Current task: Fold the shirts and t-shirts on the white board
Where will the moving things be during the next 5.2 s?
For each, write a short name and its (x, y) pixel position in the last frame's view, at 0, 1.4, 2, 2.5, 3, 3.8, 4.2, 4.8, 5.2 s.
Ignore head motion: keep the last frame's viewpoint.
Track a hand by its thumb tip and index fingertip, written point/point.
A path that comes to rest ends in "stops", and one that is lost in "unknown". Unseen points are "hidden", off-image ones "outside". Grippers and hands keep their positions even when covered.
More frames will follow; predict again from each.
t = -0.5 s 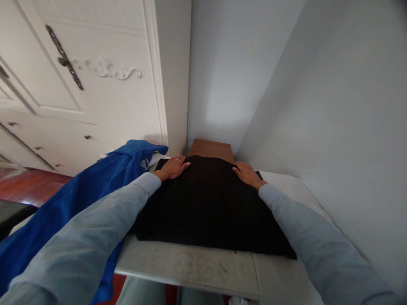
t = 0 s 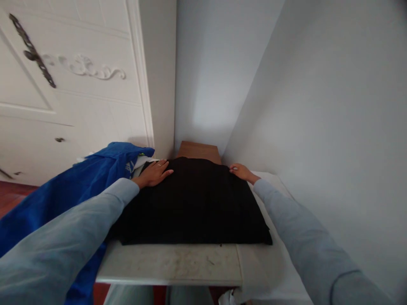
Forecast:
left hand: (172, 171)/(170, 163) (115, 236)/(119, 216) (107, 230)/(114, 221) (109, 231)/(110, 225) (98, 229)/(102, 212) (163, 204)/(157, 188) (159, 214)/(158, 202) (175, 245)/(175, 243) (147, 226)/(142, 227)
right hand: (231, 170)/(229, 170) (259, 215)/(261, 209) (271, 228)/(269, 219) (267, 236)/(265, 221) (274, 236)/(272, 223) (215, 211)/(214, 195) (238, 218)/(237, 202) (213, 241)/(212, 239) (251, 224)/(250, 220)

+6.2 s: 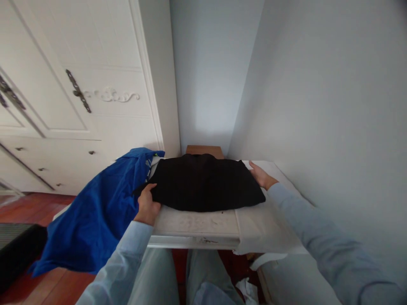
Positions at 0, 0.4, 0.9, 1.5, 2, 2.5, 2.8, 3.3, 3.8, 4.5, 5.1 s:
black t-shirt: (202, 183) (206, 183) (208, 179) (258, 161) (316, 178) (282, 201) (281, 205) (274, 201) (281, 204) (275, 211) (272, 202)
left hand: (157, 184)/(153, 183) (162, 181)/(157, 179) (161, 178)/(158, 169) (209, 166)/(207, 158) unknown
right hand: (245, 158)/(239, 171) (231, 159)/(232, 163) unknown

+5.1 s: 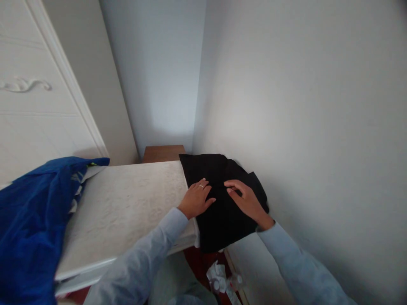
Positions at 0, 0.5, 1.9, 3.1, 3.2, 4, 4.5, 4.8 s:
left hand: (213, 198)/(210, 190) (214, 204)/(211, 189) (212, 196)/(206, 185) (211, 199)/(206, 187) (210, 197)/(206, 187) (202, 188)/(203, 185) (212, 219)/(212, 206) (210, 212)/(207, 214)
right hand: (228, 188)/(224, 185) (207, 167)/(209, 162) (189, 157)/(183, 156) (241, 176)/(243, 172) (249, 187)/(253, 184) (271, 223)/(272, 221) (229, 213)/(226, 202) (225, 214)/(222, 217)

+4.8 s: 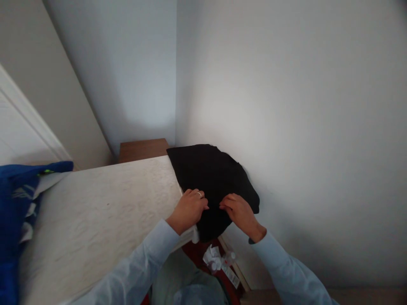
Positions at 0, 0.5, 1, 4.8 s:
black t-shirt: (213, 180) (213, 186) (210, 191) (208, 187)
left hand: (207, 206)/(204, 209) (201, 235)/(199, 229) (205, 236)/(201, 239) unknown
right hand: (222, 205)/(219, 208) (221, 226)/(224, 236) (209, 174)/(203, 172) (214, 162)/(218, 156)

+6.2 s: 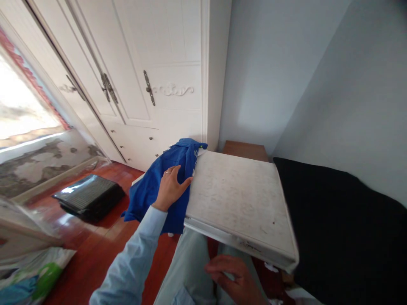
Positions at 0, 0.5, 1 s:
blue work shirt with reflective stripe: (162, 186) (172, 178) (203, 197)
left hand: (191, 178)/(182, 167) (171, 127)/(170, 135) (265, 242)/(262, 244)

